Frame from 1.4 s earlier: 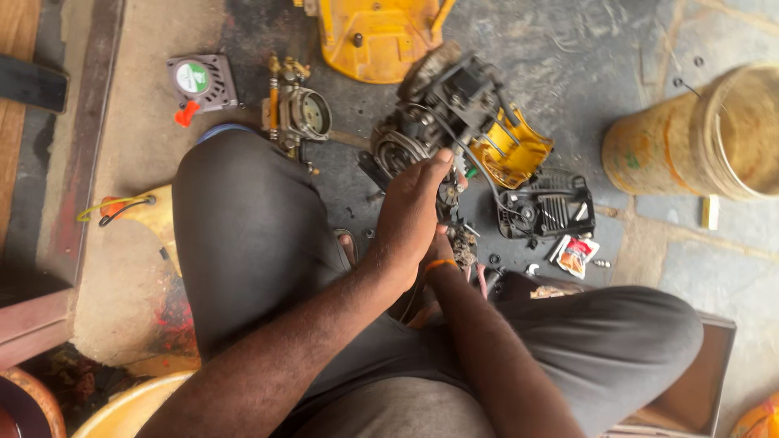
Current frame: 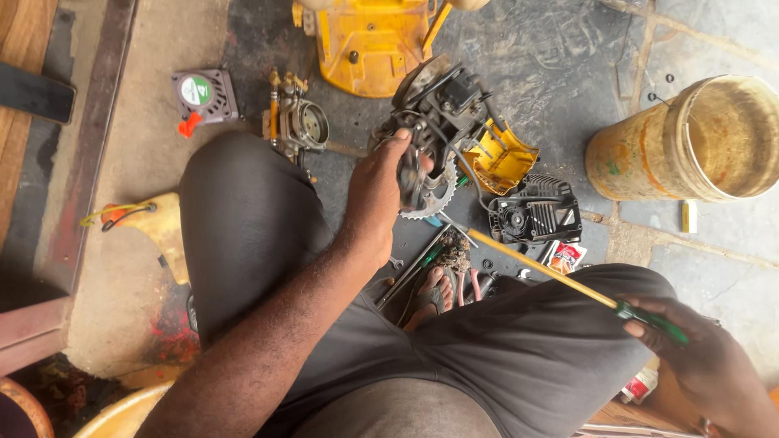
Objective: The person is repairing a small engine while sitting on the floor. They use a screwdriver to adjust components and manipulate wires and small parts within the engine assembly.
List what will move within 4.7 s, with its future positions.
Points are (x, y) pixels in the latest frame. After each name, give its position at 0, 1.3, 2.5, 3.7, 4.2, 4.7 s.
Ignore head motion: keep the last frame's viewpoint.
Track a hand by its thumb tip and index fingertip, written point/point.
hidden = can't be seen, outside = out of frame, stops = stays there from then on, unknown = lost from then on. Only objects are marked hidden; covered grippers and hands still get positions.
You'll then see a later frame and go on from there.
long screwdriver with yellow shaft and green handle: (572, 283) (479, 172) (445, 314) (499, 295) (488, 304) (477, 313)
small metal carburetor: (411, 176) hidden hidden (388, 175) stops
left hand: (403, 132)/(424, 157) (419, 164)/(440, 161) (396, 309)/(381, 300) (385, 100)/(407, 145) (396, 115)/(406, 154) (395, 122)/(401, 157)
right hand: (626, 325)/(630, 303) (519, 290)/(519, 261) (487, 355)/(483, 317) (529, 351)/(522, 328) unknown

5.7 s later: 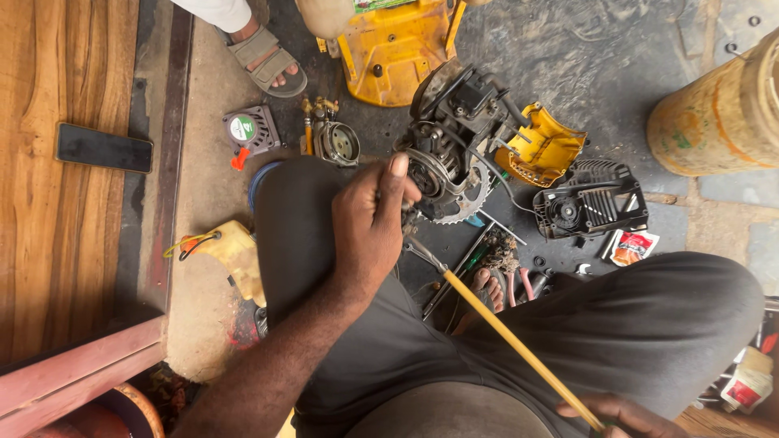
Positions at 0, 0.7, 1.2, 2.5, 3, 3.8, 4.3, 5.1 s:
long screwdriver with yellow shaft and green handle: (523, 350) (512, 356) (539, 337) (615, 303) (611, 301) (624, 276) (614, 270) (601, 264)
small metal carburetor: (408, 221) (407, 222) (415, 215) (451, 217) (448, 220) (452, 224) (461, 229) (465, 230)
left hand: (403, 164)/(410, 199) (396, 164)/(400, 203) (402, 152)/(408, 196) (455, 162)/(452, 200) (454, 164)/(451, 201) (456, 169)/(454, 204) (466, 175)/(462, 211) (468, 177)/(464, 213)
right hand: (596, 421)/(574, 400) (564, 412)/(568, 369) (610, 412)/(618, 370) (722, 367)/(722, 344) (720, 360)/(737, 337) (742, 292)/(747, 303) (713, 323)/(704, 278) (641, 300)/(652, 252)

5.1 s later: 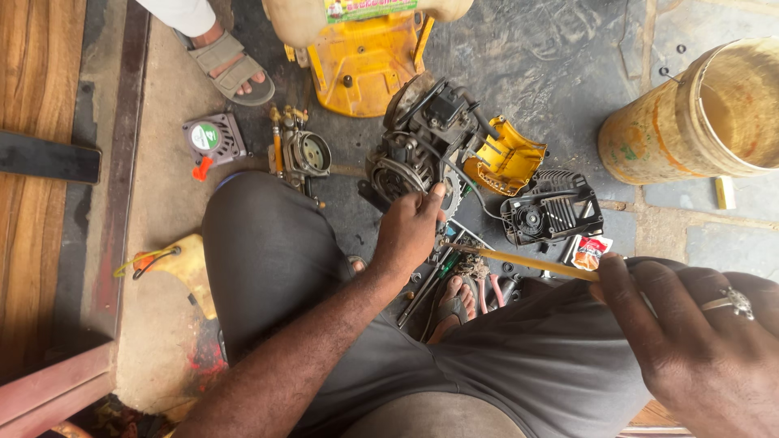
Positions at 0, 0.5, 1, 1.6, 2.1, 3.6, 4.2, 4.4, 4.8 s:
long screwdriver with yellow shaft and green handle: (572, 271) (570, 268) (553, 264) (530, 255) (542, 255) (465, 256) stops
left hand: (441, 187)/(438, 223) (445, 188)/(442, 223) (445, 190)/(444, 225) (448, 191)/(444, 228) (456, 194)/(444, 231) (442, 172)/(449, 208) (456, 186)/(457, 226) stops
right hand: (610, 304)/(618, 258) (610, 301)/(597, 246) (598, 302)/(583, 246) (592, 291)/(549, 253) (589, 284)/(551, 246) (466, 262)/(466, 253) (455, 253)/(463, 237) stops

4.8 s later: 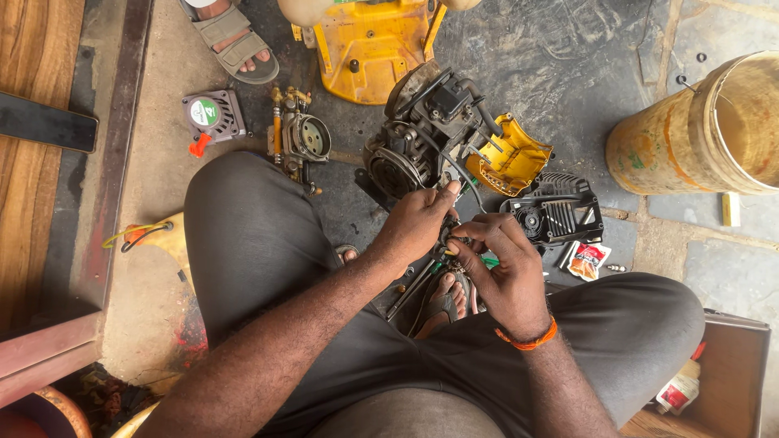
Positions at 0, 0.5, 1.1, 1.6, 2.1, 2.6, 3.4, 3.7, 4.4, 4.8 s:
small metal carburetor: (448, 231) (446, 232) (448, 233) (446, 233) (450, 233) (447, 234) (443, 247) (442, 247) (438, 253) (439, 253)
left hand: (456, 185)/(452, 225) (454, 185)/(450, 224) (453, 186)/(450, 224) (455, 187)/(451, 225) (455, 185)/(449, 223) (454, 185)/(450, 224) (473, 218)/(478, 223) (473, 216)/(475, 219) (475, 222)/(478, 225) (472, 215)/(474, 222)
right hand: (451, 250)/(456, 232) (450, 252)/(451, 231) (449, 253)/(456, 231) (448, 253)/(450, 233) (448, 251)/(456, 228) (456, 251)/(459, 234) (498, 226)/(502, 210) (493, 227)/(497, 210) (495, 234)/(498, 212) (491, 233)/(495, 217)

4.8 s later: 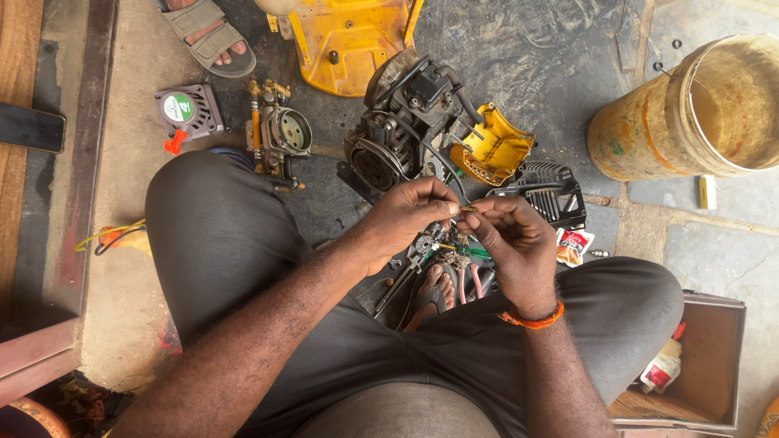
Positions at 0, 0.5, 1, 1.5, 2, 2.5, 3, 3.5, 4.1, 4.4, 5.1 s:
small metal carburetor: (424, 245) (426, 240) (421, 236) (423, 220) (431, 226) (437, 223) (433, 217) (432, 224) (432, 223) (434, 225) (433, 235)
small metal carburetor cover: hidden hidden hidden hidden hidden hidden (475, 230) (469, 226) (462, 225) (461, 225) (471, 207)
left hand: (455, 205)/(458, 212) (452, 202)/(455, 208) (452, 192)/(455, 198) (431, 176)/(438, 192) (441, 182)/(434, 192) (451, 180)/(439, 193) (448, 174)/(438, 196) (446, 173)/(445, 196) (440, 174)/(451, 199) (444, 177)/(453, 200) (460, 204)/(460, 209)
right hand: (475, 222)/(478, 207) (470, 218)/(474, 206) (487, 211)/(487, 202) (454, 222)/(451, 214) (438, 234)/(443, 228) (447, 228)/(448, 222) (485, 225)/(473, 221) (481, 224)/(473, 217) (478, 225)/(472, 219) (476, 224)/(471, 219) (485, 209)/(481, 206)

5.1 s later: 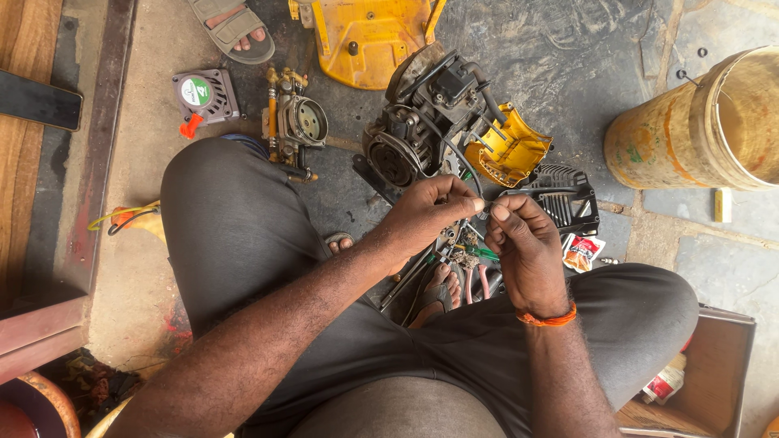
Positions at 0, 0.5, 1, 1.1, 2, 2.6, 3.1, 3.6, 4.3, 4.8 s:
small metal carburetor cover: (487, 207) (483, 211) (477, 214) (480, 213) (464, 218) (458, 225) (457, 228) (454, 231) hidden hidden
left hand: (477, 204)/(475, 209) (473, 199)/(470, 207) (473, 200)/(469, 205) (474, 201)/(470, 206) (463, 196)/(465, 214) (463, 194)/(462, 214) (463, 191)/(465, 209) (462, 190)/(461, 205) (461, 188)/(457, 198) (470, 191)/(463, 203)
right hand: (502, 210)/(498, 207) (490, 226)/(495, 205) (478, 232)/(489, 214) (483, 227)/(492, 210) (477, 236)/(477, 215) (460, 240)/(464, 223) (460, 240)/(469, 227) (455, 242)/(462, 232) (459, 233)/(463, 231) (464, 237)/(472, 232)

